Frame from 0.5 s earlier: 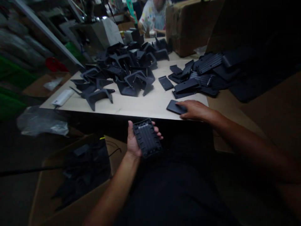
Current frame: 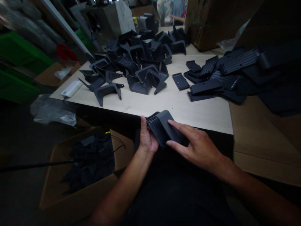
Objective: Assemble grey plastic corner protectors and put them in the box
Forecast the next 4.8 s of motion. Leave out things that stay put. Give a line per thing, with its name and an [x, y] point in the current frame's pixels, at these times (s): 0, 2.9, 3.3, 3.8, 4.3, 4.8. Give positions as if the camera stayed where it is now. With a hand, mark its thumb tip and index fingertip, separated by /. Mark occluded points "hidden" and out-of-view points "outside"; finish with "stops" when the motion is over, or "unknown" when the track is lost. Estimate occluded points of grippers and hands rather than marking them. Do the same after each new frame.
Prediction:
grey U-shaped plastic bracket: [154, 128] [152, 147] [143, 131] [154, 126] [158, 135] [159, 134]
grey plastic plate with keyhole: [170, 127] [166, 145] [151, 124] [158, 134] [163, 141] [164, 141]
left hand: [141, 115]/[160, 113] [157, 134]/[154, 143] [142, 125]/[147, 129] [144, 126]/[156, 128] [157, 126]/[161, 127] [158, 126]/[164, 127]

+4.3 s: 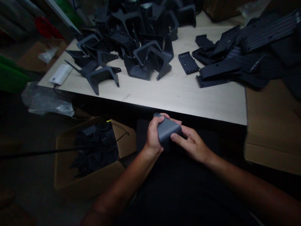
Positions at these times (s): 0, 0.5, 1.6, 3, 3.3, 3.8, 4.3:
grey U-shaped plastic bracket: [164, 127] [166, 127] [167, 122] [178, 120] [174, 124] [168, 123] [156, 127]
grey plastic plate with keyhole: [171, 136] [173, 136] [186, 132] [184, 128] [180, 131] [175, 130] [163, 135]
left hand: [163, 117]/[168, 118] [165, 117]/[171, 119] [161, 111]/[167, 114] [173, 113]/[179, 114] [170, 111]/[178, 116] [163, 110]/[174, 116] [152, 115]/[150, 125]
right hand: [171, 135]/[167, 133] [173, 138]/[167, 132] [188, 119]/[186, 131] [185, 127]/[178, 126] [176, 136]/[175, 131] [170, 137]/[169, 131] [163, 128]/[162, 131]

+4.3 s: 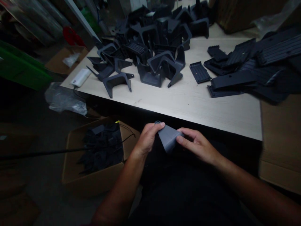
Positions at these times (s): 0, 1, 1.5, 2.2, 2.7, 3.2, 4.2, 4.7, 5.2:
grey U-shaped plastic bracket: [118, 80] [118, 80] [118, 80] [118, 80] [118, 80] [132, 74] [134, 87] [125, 102] [155, 119]
grey plastic plate with keyhole: [233, 80] [233, 80] [233, 80] [233, 80] [233, 80] [233, 80] [233, 80] [226, 80] [230, 68]

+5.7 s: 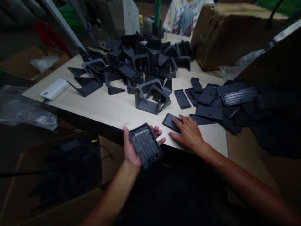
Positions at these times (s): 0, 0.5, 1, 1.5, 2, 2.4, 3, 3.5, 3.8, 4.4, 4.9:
grey U-shaped plastic bracket: [145, 145] [146, 138] [145, 131] [148, 130] [151, 134] [151, 136] [148, 144] [151, 148] [149, 137] [155, 132] [156, 134]
grey plastic plate with keyhole: [174, 123] [167, 128] [156, 134] [158, 140] [159, 149] [159, 147] [163, 147] [168, 149] [165, 134] [157, 149] [162, 143]
left hand: [125, 126]/[150, 126] [126, 122]/[147, 120] [137, 120]/[156, 120] [145, 124]/[159, 121] [140, 118]/[155, 119] [145, 117]/[150, 122] [160, 128]/[148, 139] [157, 132]/[152, 143] [152, 129]/[151, 135] [150, 121]/[160, 124] [155, 124]/[159, 123]
right hand: [171, 132]/[173, 119] [167, 140]/[167, 123] [152, 147]/[154, 129] [158, 140]/[160, 126] [159, 140]/[155, 139] [156, 144]/[157, 143] [165, 136]/[165, 140] [164, 132]/[170, 142] [179, 116]/[177, 120] [162, 148]/[156, 144] [162, 142]/[158, 140]

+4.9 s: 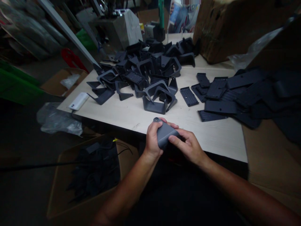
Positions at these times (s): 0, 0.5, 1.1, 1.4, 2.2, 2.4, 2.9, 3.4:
grey U-shaped plastic bracket: [164, 132] [164, 132] [158, 132] [164, 135] [159, 131] [162, 135] [163, 139] [163, 142]
grey plastic plate with keyhole: [169, 139] [170, 139] [167, 146] [170, 142] [168, 143] [167, 145] [170, 146] [169, 151]
left hand: [162, 122]/[165, 121] [160, 123]/[163, 122] [156, 125]/[159, 125] [158, 125]/[161, 124] [155, 125]/[158, 126] [157, 126]/[160, 125] [158, 128]/[160, 127] [153, 126]/[163, 131]
right hand: [169, 139]/[166, 137] [162, 145]/[162, 128] [173, 141]/[168, 141] [169, 147]/[164, 137] [173, 138]/[168, 141] [170, 142]/[164, 138] [166, 153]/[161, 133] [167, 157]/[163, 138]

